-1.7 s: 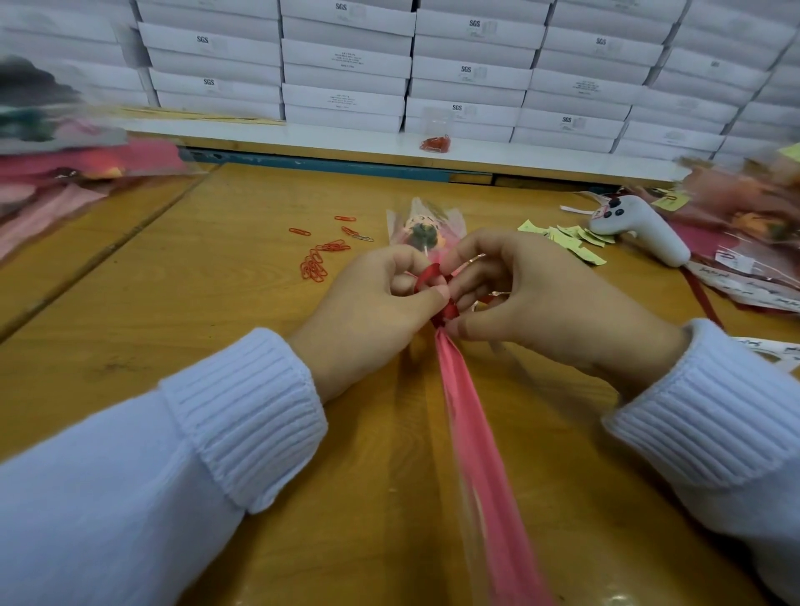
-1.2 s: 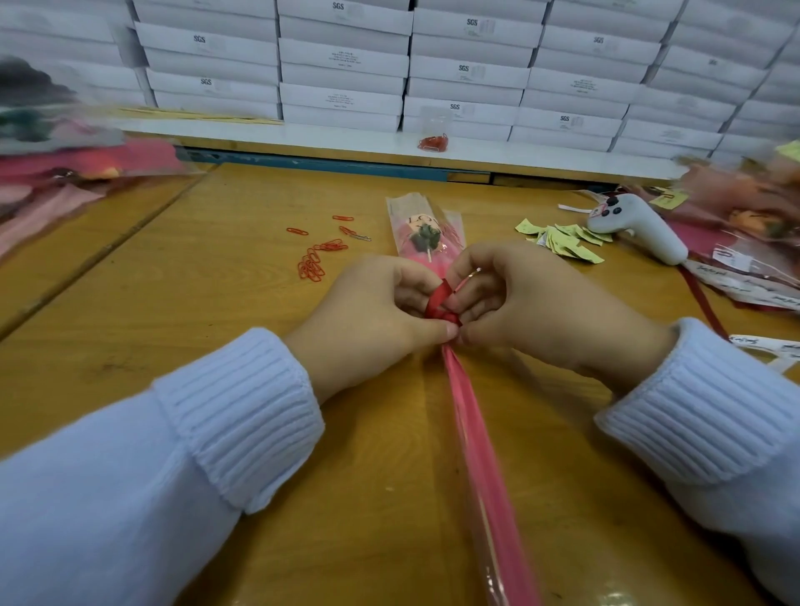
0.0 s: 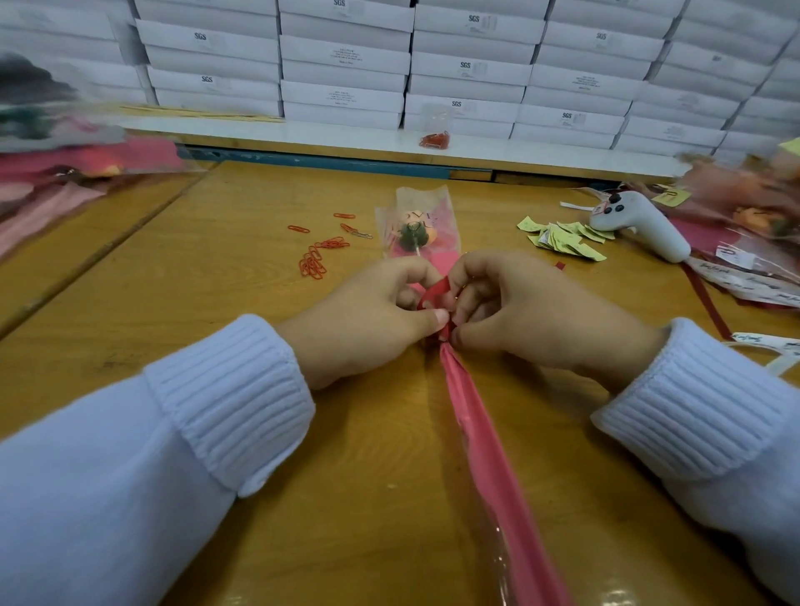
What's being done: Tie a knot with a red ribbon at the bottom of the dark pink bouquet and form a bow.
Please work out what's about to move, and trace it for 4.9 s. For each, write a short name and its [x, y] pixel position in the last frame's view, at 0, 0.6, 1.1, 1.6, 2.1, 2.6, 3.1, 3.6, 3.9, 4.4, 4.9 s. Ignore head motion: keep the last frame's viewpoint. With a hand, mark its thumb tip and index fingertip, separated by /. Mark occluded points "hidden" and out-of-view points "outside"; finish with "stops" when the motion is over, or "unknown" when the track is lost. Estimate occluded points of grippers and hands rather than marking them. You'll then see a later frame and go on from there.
dark pink wrapped rose bouquet: [449, 354] [447, 353] [445, 350] [447, 350] [450, 353] [445, 351] [456, 353] stops
red ribbon: [440, 300] [438, 299] [443, 305] [462, 310] [461, 320] [443, 310] [446, 316] [453, 312] [452, 327] [460, 338] [456, 336]
left hand: [450, 315]/[458, 309] [451, 304]/[445, 302] [452, 302]/[446, 302] [456, 302]/[452, 303] [455, 306]/[450, 307] [457, 307]/[456, 309] [443, 318]/[441, 312] [442, 288]/[461, 295] [348, 247]/[352, 222] [464, 315]/[436, 326] [437, 308]/[451, 324]
right hand: [450, 341]/[439, 310] [429, 335]/[440, 324] [442, 314]/[454, 323] [519, 306]/[518, 284] [485, 254]/[493, 280] [447, 331]/[450, 336] [470, 350]/[476, 361] [479, 346]/[488, 359] [471, 344]/[491, 357] [466, 334]/[487, 355] [473, 341]/[483, 353]

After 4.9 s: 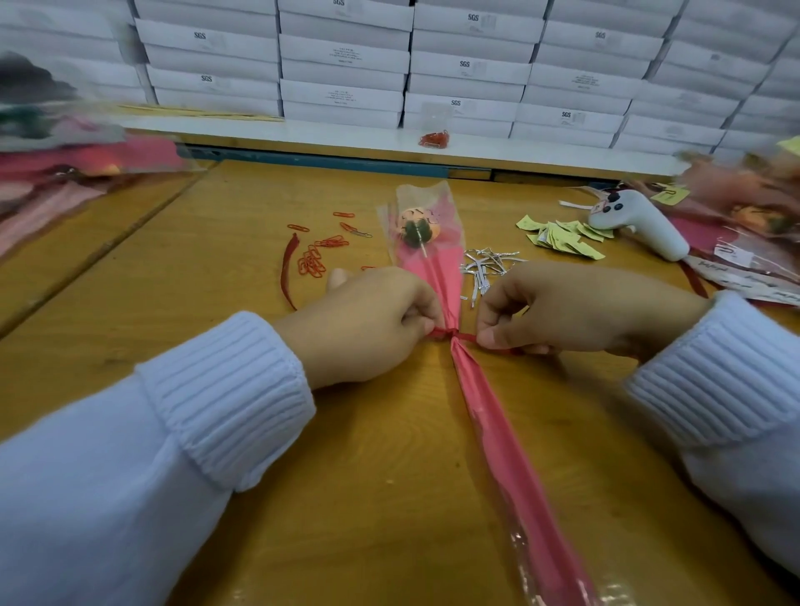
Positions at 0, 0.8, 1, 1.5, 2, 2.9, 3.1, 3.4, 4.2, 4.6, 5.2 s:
dark pink wrapped rose bouquet: [459, 347] [465, 345] [454, 346] [443, 351] [438, 360] [441, 359] [442, 359] [434, 353] [433, 347] stops
red ribbon: [455, 334] [464, 331] [457, 332] [451, 334] [453, 332] [468, 318] [470, 319] [462, 316] [456, 305] [448, 312] [435, 322]
left hand: [436, 306]/[450, 322] [461, 317]/[433, 354] [468, 293]/[468, 328] [452, 299]/[467, 304] [461, 304]/[461, 286] [470, 328]/[479, 328] [470, 331]/[473, 285] [461, 319]/[481, 307] [458, 293]/[470, 307] [449, 284]/[459, 299] [440, 286]/[453, 305]
right hand: [471, 339]/[482, 350] [479, 323]/[486, 339] [475, 323]/[483, 339] [477, 336]/[478, 339] [466, 329]/[449, 328] [451, 297]/[448, 292] [454, 295]/[451, 293] [472, 322]/[450, 294] [454, 303]/[451, 306] [471, 340]/[467, 339] [432, 326]/[432, 321]

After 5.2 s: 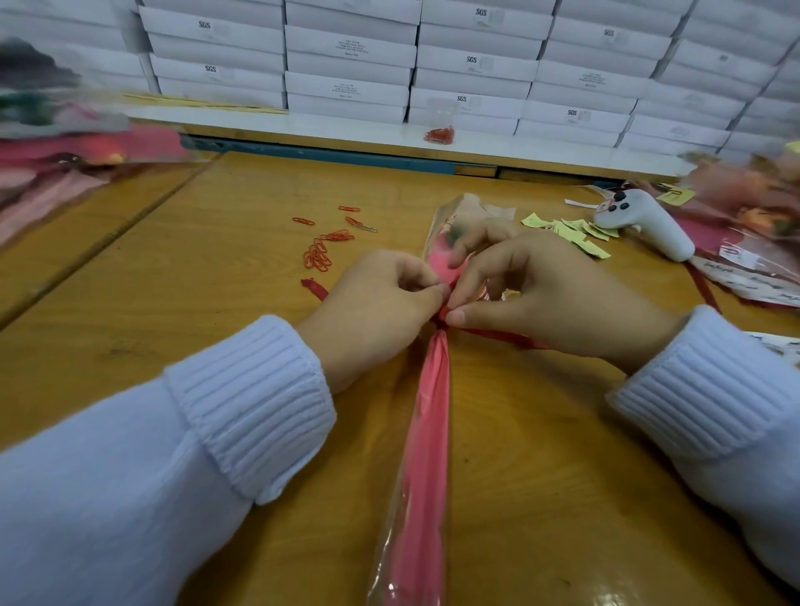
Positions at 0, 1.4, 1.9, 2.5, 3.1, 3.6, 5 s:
left hand: [448, 281]/[461, 301] [451, 304]/[460, 314] [437, 287]/[435, 306] [393, 277]/[393, 310] [425, 311]/[432, 302] [422, 297]/[431, 286] [436, 310]/[456, 310]
right hand: [441, 321]/[441, 316] [446, 328]/[444, 303] [464, 306]/[462, 314] [488, 323]/[496, 335] [443, 314]/[426, 311] [440, 324]/[437, 323] [467, 314]/[468, 315]

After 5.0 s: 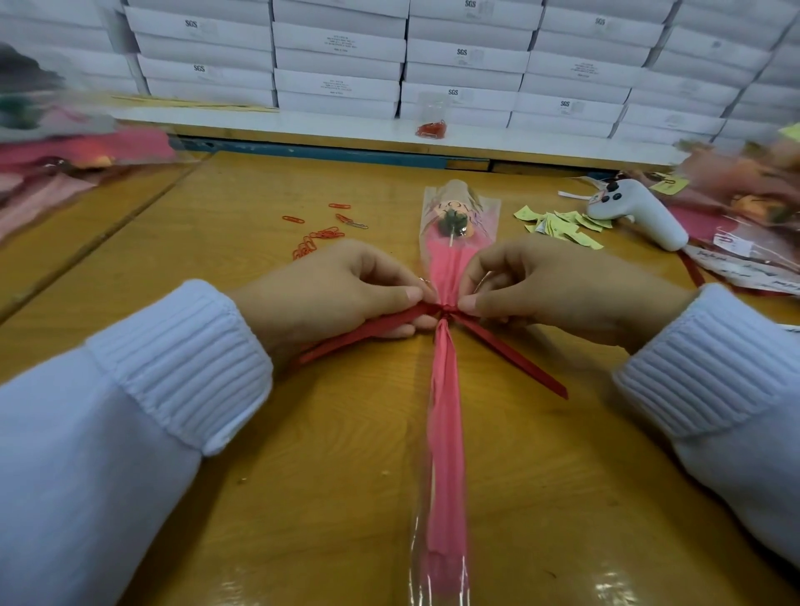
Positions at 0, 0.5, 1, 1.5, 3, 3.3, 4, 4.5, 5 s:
dark pink wrapped rose bouquet: [444, 332] [440, 340] [431, 337] [434, 338] [497, 341] [507, 374] [522, 416] [525, 405] [552, 432]
red ribbon: [444, 311] [441, 321] [435, 320] [437, 320] [508, 361] [562, 442] [715, 574] [756, 544] [784, 566]
left hand: [424, 306]/[445, 304] [424, 317]/[434, 316] [434, 298]/[430, 311] [442, 295]/[434, 320] [408, 211]/[408, 235] [373, 207]/[391, 226] [375, 226]/[366, 207] [377, 247]/[377, 237] [414, 278]/[413, 277]
right hand: [456, 309]/[457, 310] [449, 317]/[444, 323] [447, 323]/[454, 332] [451, 326]/[455, 336] [482, 314]/[450, 290] [506, 384]/[461, 354] [501, 375]/[502, 362] [493, 357]/[444, 322] [509, 325]/[498, 319]

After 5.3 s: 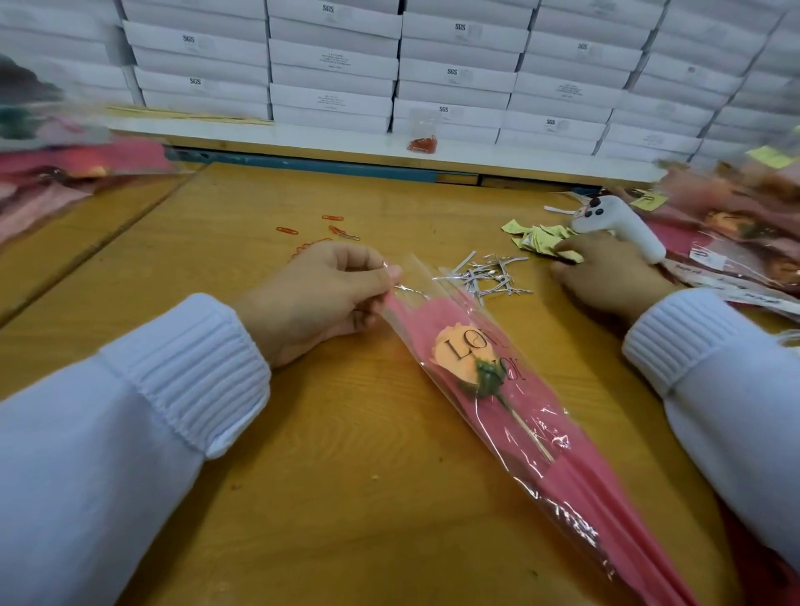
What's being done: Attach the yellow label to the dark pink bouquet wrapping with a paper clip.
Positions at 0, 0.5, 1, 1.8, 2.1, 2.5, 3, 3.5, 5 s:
dark pink wrapped rose bouquet: [540, 440] [540, 441] [545, 443] [551, 457] [546, 462] [543, 461] [542, 461] [536, 460] [548, 463]
yellow paper label: hidden [549, 258] [564, 264] [437, 271] [430, 260] [430, 265] [431, 280] [427, 285] [437, 294]
left hand: [403, 276]/[402, 289] [404, 277]/[401, 291] [406, 280]/[408, 289] [408, 269]/[424, 291] [427, 279]/[424, 296] [420, 285]/[418, 302] [414, 287]/[412, 302] [415, 278]/[414, 302] [425, 293]/[429, 280]
right hand: [556, 263]/[556, 250] [567, 251]/[562, 254] [566, 250]/[575, 261] [435, 258]/[422, 229] [433, 266]/[423, 235] [424, 273]/[419, 251] [428, 268]/[431, 269] [428, 284]/[418, 265] [438, 264]/[433, 272]

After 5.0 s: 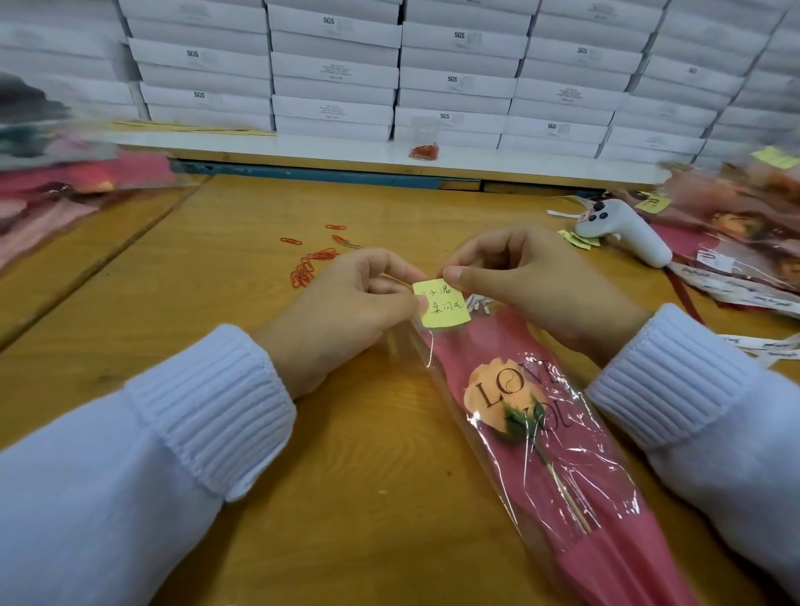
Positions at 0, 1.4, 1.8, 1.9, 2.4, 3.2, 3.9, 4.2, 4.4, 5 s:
yellow paper label: [441, 304] [447, 311] [445, 317] [445, 312] [442, 320] [443, 320] [442, 320] [440, 319] [438, 317] [436, 324]
red paper clip: hidden hidden hidden hidden hidden [368, 272] [389, 246] [403, 259] [416, 281] [431, 284]
left hand: [429, 303]/[433, 289] [431, 294]/[430, 292] [433, 289]/[427, 291] [398, 268]/[391, 263] [309, 265]/[300, 273] [362, 266]/[364, 259] [382, 242]/[386, 238] [397, 254]/[401, 250] [414, 273]/[411, 268] [429, 268]/[439, 268]
right hand: [442, 273]/[437, 281] [442, 290]/[438, 292] [440, 293]/[436, 296] [441, 290]/[437, 294] [441, 298]/[437, 301] [440, 297]/[437, 301] [439, 296]/[435, 300] [435, 294]/[432, 295] [434, 293]/[430, 289] [434, 302]/[441, 279]

